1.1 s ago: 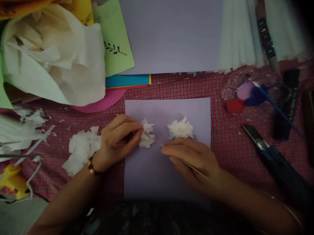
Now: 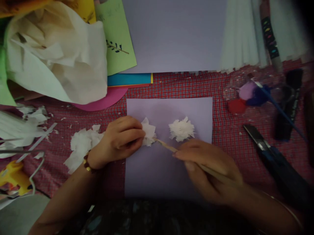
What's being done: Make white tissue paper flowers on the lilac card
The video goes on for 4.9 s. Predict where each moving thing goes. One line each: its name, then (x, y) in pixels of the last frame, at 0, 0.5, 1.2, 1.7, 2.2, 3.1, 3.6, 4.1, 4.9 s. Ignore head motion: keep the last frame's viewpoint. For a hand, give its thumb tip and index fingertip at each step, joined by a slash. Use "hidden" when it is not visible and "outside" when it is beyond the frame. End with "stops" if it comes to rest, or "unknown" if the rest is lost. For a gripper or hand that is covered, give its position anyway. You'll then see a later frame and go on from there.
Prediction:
flat wooden stick: (197, 164) (182, 156) (197, 158) (183, 158) (186, 156) (177, 160) (173, 162) (177, 166) (178, 177)
left hand: (143, 136)/(145, 137) (143, 134)/(144, 130) (136, 121)/(135, 124) (135, 120)/(135, 124) (137, 121)/(136, 125) (138, 121)/(137, 125) (138, 121)/(137, 125) (35, 144)/(46, 139) (75, 148)/(72, 144)
right hand: (184, 160)/(169, 157) (171, 153)/(160, 150) (186, 155)/(171, 154) (179, 160)/(163, 155) (177, 154)/(163, 148) (176, 163)/(159, 158) (169, 162)/(155, 158) (172, 163)/(155, 159) (173, 169)/(154, 166)

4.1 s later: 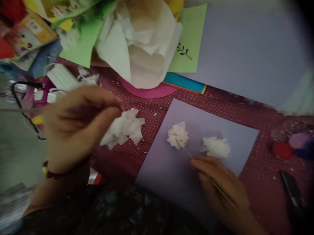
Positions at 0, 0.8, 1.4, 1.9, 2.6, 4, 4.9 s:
flat wooden stick: (211, 179) (216, 190) (221, 183) (213, 180) (240, 189) (251, 164) (214, 170)
small white tissue paper piece: hidden (135, 116) (180, 111) (178, 116) (182, 133) hidden hidden
left hand: (118, 107)/(125, 106) (136, 123)/(137, 119) (181, 117)/(180, 105) (174, 118)/(174, 119) (173, 139)/(183, 140) (142, 110)/(142, 106) (180, 136)/(185, 142)
right hand: (202, 173)/(190, 163) (205, 180)/(195, 169) (210, 177)/(200, 166) (206, 174)/(195, 165) (224, 184)/(215, 170) (228, 157)/(212, 150) (201, 160)/(189, 152)

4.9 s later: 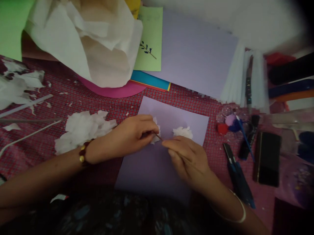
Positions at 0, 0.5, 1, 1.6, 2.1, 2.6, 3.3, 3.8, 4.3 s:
flat wooden stick: (181, 155) (201, 149) (212, 147) (195, 145) (192, 150) (207, 153) (196, 150) (188, 159) (193, 155)
left hand: (153, 133)/(158, 137) (144, 121)/(149, 121) (143, 119)/(142, 122) (145, 121)/(145, 124) stops
right hand: (171, 150)/(161, 146) (186, 147)/(176, 141) (195, 143)/(185, 139) (182, 143)/(171, 140) (178, 146)/(168, 144) (186, 148)/(177, 145) (181, 146)/(171, 144) (172, 152)/(163, 151) (179, 149)/(169, 144)

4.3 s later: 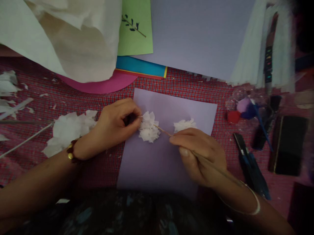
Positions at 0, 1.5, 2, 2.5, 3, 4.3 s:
flat wooden stick: (199, 157) (193, 148) (209, 159) (187, 154) (185, 152) (185, 156)
left hand: (140, 118)/(140, 121) (139, 118)/(148, 108) (137, 113)/(142, 109) (137, 112)/(141, 113) (137, 113)/(140, 115) (89, 138)/(91, 138)
right hand: (181, 150)/(168, 145) (175, 142)/(165, 140) (183, 146)/(169, 144) (173, 151)/(160, 148) (172, 148)/(161, 145) (172, 150)/(159, 148)

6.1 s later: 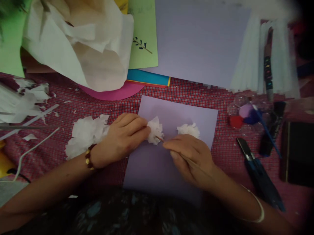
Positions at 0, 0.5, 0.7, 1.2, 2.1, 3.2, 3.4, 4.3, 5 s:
flat wooden stick: (186, 158) (192, 152) (189, 150) (182, 149) (177, 147) (206, 142) (206, 141) (186, 154) (181, 149)
left hand: (144, 132)/(151, 133) (147, 131)/(149, 135) (146, 129)/(150, 129) (139, 119)/(144, 120) (140, 120)/(145, 122) (148, 131)/(152, 130) (140, 123)/(144, 111) (142, 125)/(154, 121) (142, 129)/(151, 133)
right hand: (172, 152)/(163, 148) (177, 147)/(165, 145) (175, 146)/(163, 145) (169, 145)/(160, 144) (168, 148)/(159, 144) (190, 140)/(177, 136) (189, 140)/(177, 135) (176, 151)/(165, 148) (177, 152)/(165, 147)

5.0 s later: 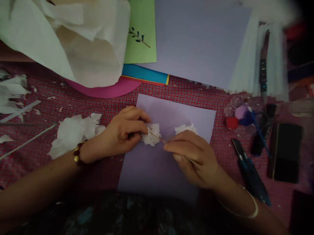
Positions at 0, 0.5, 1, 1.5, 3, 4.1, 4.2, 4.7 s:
flat wooden stick: (181, 153) (193, 149) (207, 138) (192, 132) (193, 138) (192, 142) (188, 147) (196, 150)
left hand: (139, 130)/(148, 134) (139, 130)/(143, 137) (139, 130)/(143, 137) (138, 128)/(146, 134) (138, 124)/(149, 123) (140, 126)/(150, 126) stops
right hand: (177, 156)/(163, 151) (178, 145)/(168, 143) (187, 138)/(175, 133) (177, 132)/(167, 134) (176, 137)/(165, 135) (173, 140)/(162, 135) (171, 142)/(159, 138) (173, 142)/(161, 140)

